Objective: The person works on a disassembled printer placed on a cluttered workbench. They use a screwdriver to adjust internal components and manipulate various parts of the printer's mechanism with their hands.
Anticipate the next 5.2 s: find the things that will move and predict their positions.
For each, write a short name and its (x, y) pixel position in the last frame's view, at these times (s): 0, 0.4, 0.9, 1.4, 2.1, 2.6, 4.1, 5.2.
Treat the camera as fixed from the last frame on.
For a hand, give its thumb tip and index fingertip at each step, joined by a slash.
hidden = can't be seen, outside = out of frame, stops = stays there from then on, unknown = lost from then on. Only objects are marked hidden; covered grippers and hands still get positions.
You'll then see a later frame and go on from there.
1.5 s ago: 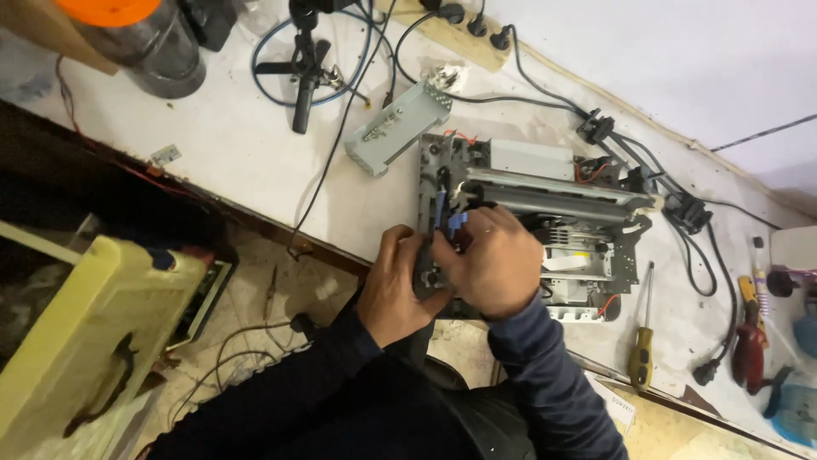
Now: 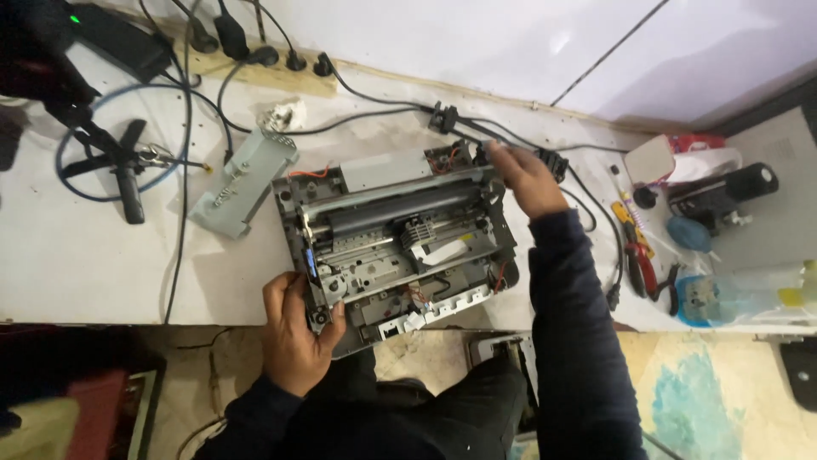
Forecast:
right hand: (490, 145)/(489, 151) (481, 147)/(489, 163) (494, 143)/(501, 162) (483, 150)/(486, 157) (495, 248)/(508, 240) (509, 240)/(509, 255) (494, 202)/(505, 222) (503, 209)/(501, 219)

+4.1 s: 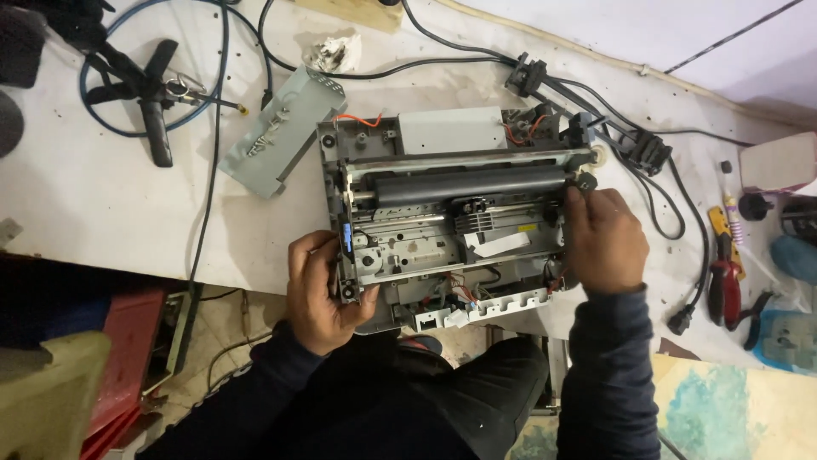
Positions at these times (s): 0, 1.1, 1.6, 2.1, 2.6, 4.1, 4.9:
disassembled grey printer: (452, 220) (455, 223) (449, 224) (457, 219) (455, 218) (457, 221) (477, 221)
left hand: (377, 284)/(345, 242) (374, 294)/(338, 243) (373, 295)/(339, 250) (366, 289)/(343, 252) (371, 289)/(341, 241) (412, 174)/(411, 171) (408, 160)/(421, 171)
right hand: (572, 192)/(578, 216) (584, 206)/(577, 216) (575, 265)/(566, 279) (593, 264)/(577, 274) (553, 271)/(575, 270) (575, 248)/(579, 236) (579, 257)/(581, 238)

